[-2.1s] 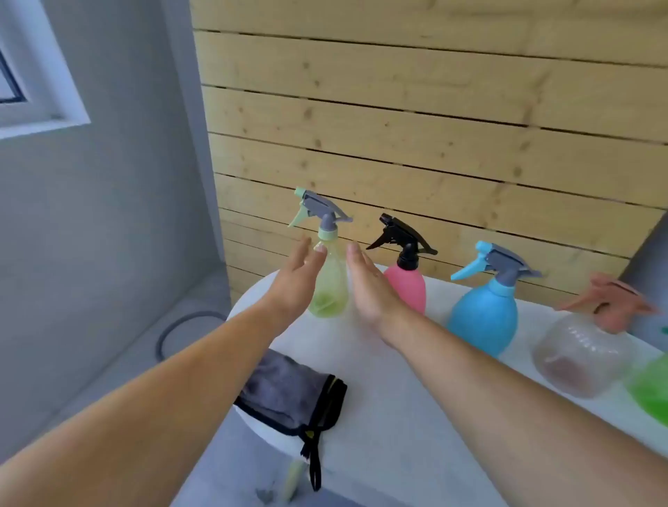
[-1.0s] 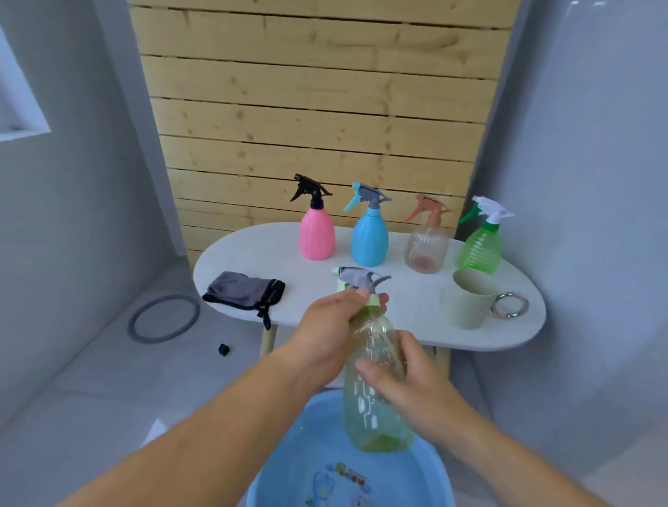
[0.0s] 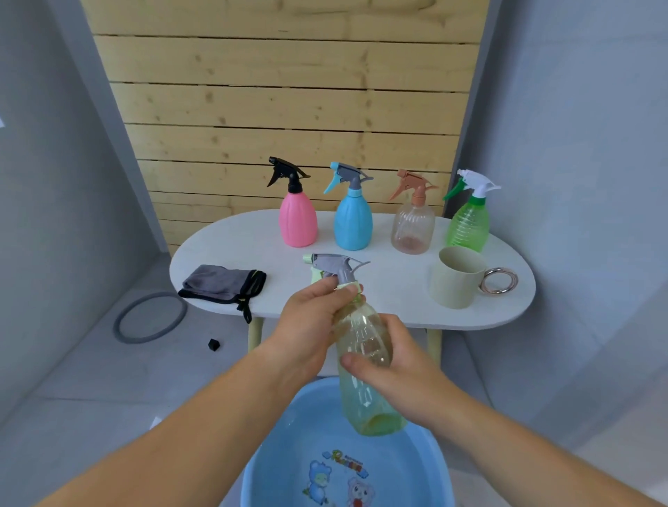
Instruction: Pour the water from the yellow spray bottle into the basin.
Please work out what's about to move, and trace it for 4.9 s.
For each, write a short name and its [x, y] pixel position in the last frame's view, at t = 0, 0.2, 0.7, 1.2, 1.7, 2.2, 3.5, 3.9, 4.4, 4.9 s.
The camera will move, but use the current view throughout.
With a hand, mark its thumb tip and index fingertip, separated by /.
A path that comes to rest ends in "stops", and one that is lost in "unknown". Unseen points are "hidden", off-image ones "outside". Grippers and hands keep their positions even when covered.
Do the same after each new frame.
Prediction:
translucent yellow bottle: [368, 371] [373, 371] [412, 374] [396, 344] [381, 344] [378, 369] [331, 382] [332, 430] [330, 420] [322, 427]
grey and pale green spray head with tube: [333, 267] [317, 251] [358, 251] [369, 279] stops
cream mug with metal ring handle: [457, 277] [457, 277] [457, 277] [457, 277] [457, 277] [457, 277] [367, 436] [368, 464] [365, 471] [360, 472]
left hand: [356, 290]/[360, 285] [345, 265]/[336, 257] [355, 267]/[344, 258] [365, 270]/[358, 260] [393, 302]/[389, 303] [395, 333]/[393, 329] [343, 359]/[340, 353] [346, 431]/[337, 401] [338, 423]/[331, 393] [328, 431]/[329, 400]
right hand: [343, 351]/[358, 323] [343, 359]/[365, 327] [392, 378]/[401, 334] [380, 343]/[396, 305] [405, 299]/[416, 271] [498, 272]/[503, 265] [389, 430]/[394, 442] [385, 459]/[391, 476] [379, 466]/[392, 485] [375, 468]/[389, 489]

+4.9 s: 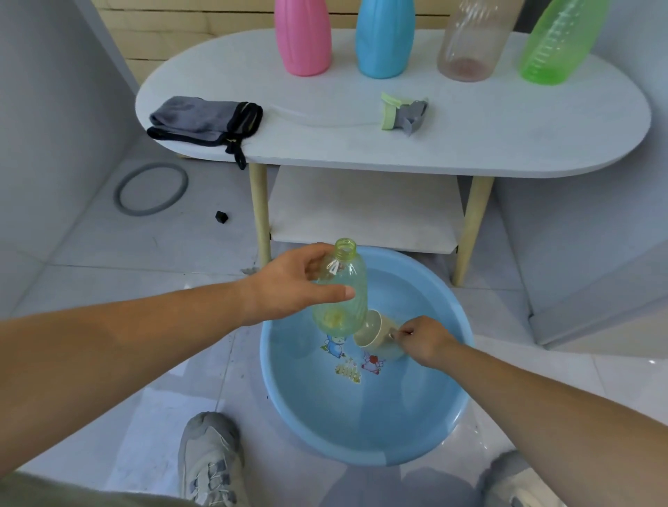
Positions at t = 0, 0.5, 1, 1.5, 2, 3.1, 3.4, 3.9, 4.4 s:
translucent yellow bottle: [340, 291] [315, 255] [322, 281] [324, 284] [326, 286] [330, 292] stops
cream mug with metal ring handle: [379, 333] [394, 277] [411, 201] [403, 184] [400, 181] [410, 166] stops
left hand: [348, 294]/[348, 263] [335, 255]/[324, 217] [352, 270]/[337, 227] [350, 276]/[332, 232] [353, 278]/[337, 236] [358, 289]/[343, 252] [358, 288]/[342, 252] [361, 290]/[342, 251] [363, 292]/[344, 252]
right hand: [396, 331]/[410, 349] [447, 283]/[438, 296] [515, 202]/[496, 233] [507, 185]/[491, 216] [497, 179]/[480, 203] [500, 173]/[489, 202] [502, 174]/[491, 201] [499, 173]/[488, 191] [497, 178]/[482, 188]

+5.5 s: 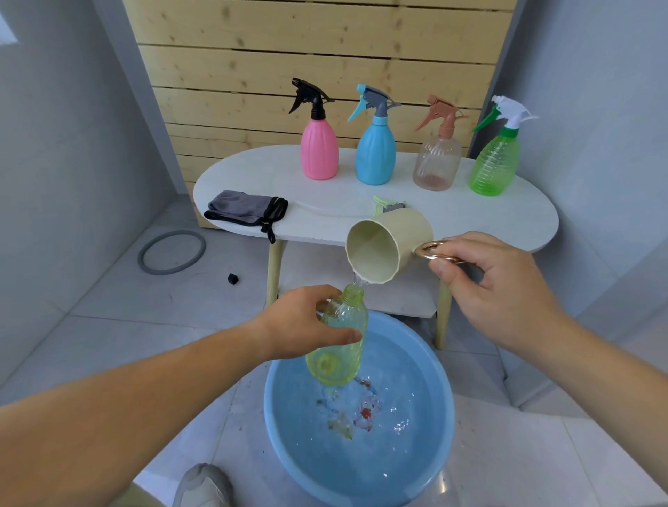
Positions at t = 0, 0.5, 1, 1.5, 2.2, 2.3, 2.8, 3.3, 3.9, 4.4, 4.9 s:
translucent yellow bottle: [339, 337] [340, 337] [340, 337] [340, 337] [357, 322] [359, 319] [350, 314] [338, 322] [342, 323] [332, 311] [330, 307]
cream mug with metal ring handle: [387, 245] [384, 243] [382, 241] [375, 238] [386, 257] [391, 269] [377, 281] [374, 376] [378, 380] [368, 361] [402, 281]
left hand: [360, 333]/[348, 305] [360, 333]/[347, 308] [360, 332]/[346, 305] [361, 333]/[348, 304] [381, 310]/[369, 282] [379, 298]/[370, 274] [372, 319]/[349, 280] [353, 331]/[345, 297] [359, 331]/[348, 300] [348, 319]/[339, 285] [349, 317]/[336, 277]
right hand: [437, 261]/[423, 258] [432, 265]/[419, 256] [428, 269]/[418, 265] [424, 271]/[417, 266] [415, 275]/[410, 296] [405, 279]/[402, 299] [399, 303]/[392, 319] [387, 371]/[395, 390] [388, 380]/[397, 392] [395, 362]/[405, 377] [455, 280]/[455, 312]

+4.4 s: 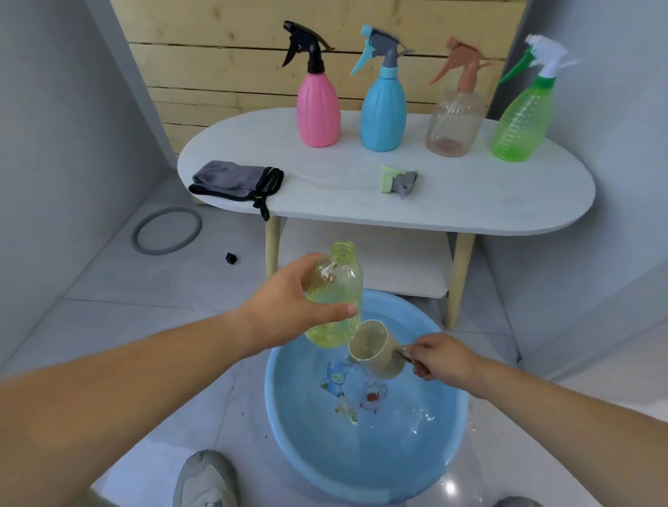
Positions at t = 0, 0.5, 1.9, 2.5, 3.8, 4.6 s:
translucent yellow bottle: [335, 298] [333, 294] [358, 312] [357, 314] stops
cream mug with metal ring handle: [377, 348] [419, 264] [421, 216] [424, 213] [428, 208] [427, 204]
left hand: [355, 308]/[343, 268] [355, 306]/[339, 259] [383, 323]/[367, 277] [382, 324]/[367, 280] stops
right hand: [407, 349]/[418, 367] [484, 262]/[486, 302] [493, 226]/[493, 257] [493, 224]/[493, 254] [492, 226]/[493, 250] [491, 228]/[489, 249]

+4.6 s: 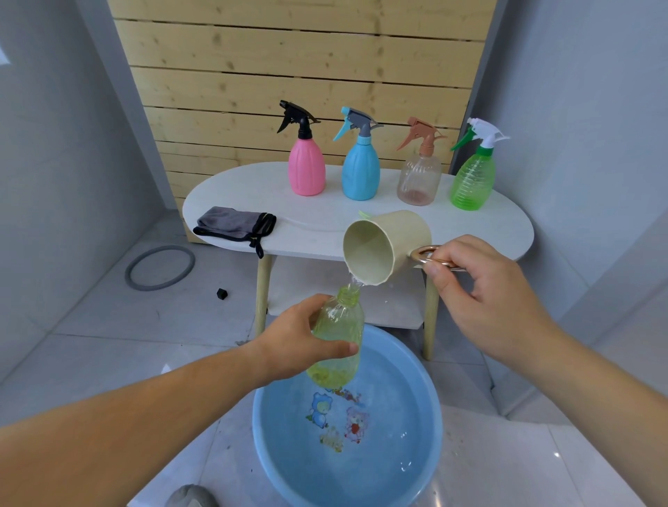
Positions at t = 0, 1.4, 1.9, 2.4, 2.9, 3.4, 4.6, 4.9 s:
translucent yellow bottle: [337, 339] [337, 341] [328, 331] [331, 334] [334, 336] [335, 336] [308, 321] [320, 324]
cream mug with metal ring handle: [385, 247] [370, 241] [381, 287] [379, 385] [374, 394] [373, 397] [373, 301] [369, 264]
left hand: [355, 347]/[345, 309] [354, 348]/[345, 308] [345, 335]/[333, 298] [345, 343]/[339, 309] [346, 346]/[341, 312] [348, 345]/[341, 312] [325, 327]/[316, 294] [337, 328]/[328, 293]
right hand: [430, 264]/[431, 280] [412, 278]/[414, 280] [424, 283]/[416, 311] [397, 369]/[402, 385] [386, 385]/[391, 402] [383, 389]/[388, 404] [423, 301]/[419, 325] [428, 266]/[416, 289]

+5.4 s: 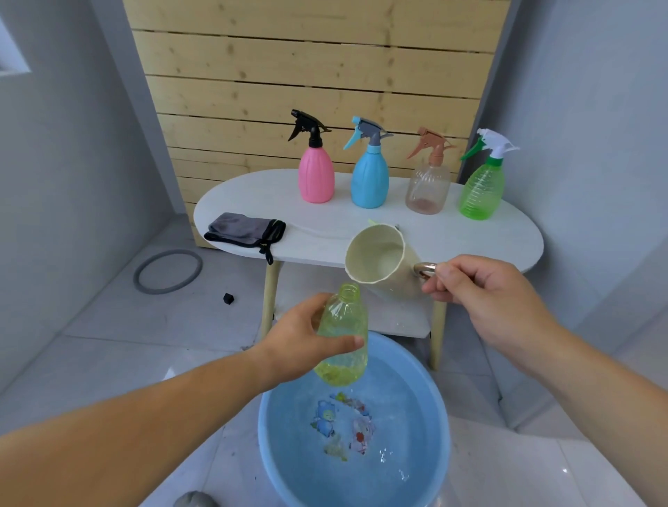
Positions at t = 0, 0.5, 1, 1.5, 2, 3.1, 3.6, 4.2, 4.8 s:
translucent yellow bottle: [341, 338] [339, 335] [339, 335] [339, 336] [338, 336] [333, 333] [333, 329] [357, 320] [369, 316]
cream mug with metal ring handle: [383, 261] [385, 261] [385, 258] [384, 259] [382, 259] [381, 336] [394, 311] [468, 240] [471, 237]
left hand: [362, 341]/[349, 307] [359, 337]/[347, 304] [357, 339]/[345, 305] [356, 339]/[345, 307] [356, 339]/[345, 307] [350, 337]/[340, 307] [349, 333]/[338, 303] [372, 325]/[361, 294] [385, 320]/[373, 290]
right hand: [438, 266]/[426, 285] [435, 268]/[426, 285] [434, 267]/[426, 284] [429, 269]/[422, 284] [431, 268]/[422, 285] [399, 366]/[404, 370] [419, 325]/[420, 330] [518, 238]/[517, 245] [527, 207]/[525, 215]

